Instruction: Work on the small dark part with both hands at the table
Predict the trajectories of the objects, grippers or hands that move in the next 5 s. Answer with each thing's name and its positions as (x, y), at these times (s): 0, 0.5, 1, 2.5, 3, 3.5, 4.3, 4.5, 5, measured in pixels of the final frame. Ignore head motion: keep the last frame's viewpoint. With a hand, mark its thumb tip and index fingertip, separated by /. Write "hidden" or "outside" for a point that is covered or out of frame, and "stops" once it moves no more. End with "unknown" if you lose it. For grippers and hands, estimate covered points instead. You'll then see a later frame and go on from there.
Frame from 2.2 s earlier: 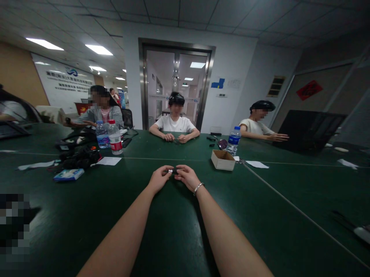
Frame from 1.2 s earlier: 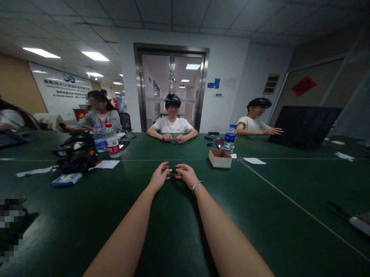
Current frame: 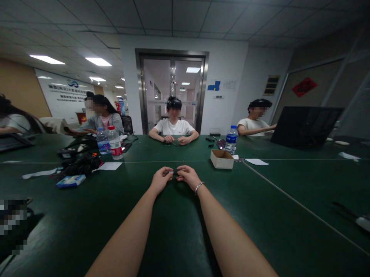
small dark part with metal fitting: (175, 174) (174, 174) (173, 174) hidden hidden (235, 200) (182, 177) (181, 175) (180, 174)

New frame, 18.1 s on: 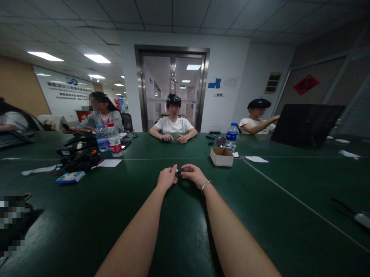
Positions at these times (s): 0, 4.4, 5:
small dark part with metal fitting: (179, 172) (150, 191) (164, 175)
left hand: (177, 165)/(178, 174) (155, 198)/(156, 196) (171, 180)/(169, 179)

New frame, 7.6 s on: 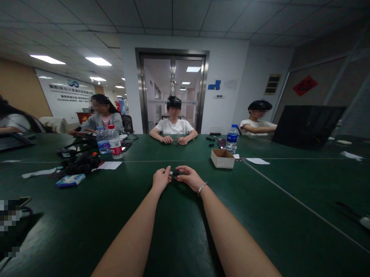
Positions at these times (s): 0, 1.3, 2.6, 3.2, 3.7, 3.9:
left hand: (171, 166)/(171, 175) (175, 170)/(175, 171) (176, 171)/(172, 166) (174, 172)/(173, 167) stops
right hand: (177, 178)/(177, 170) (178, 170)/(178, 170) stops

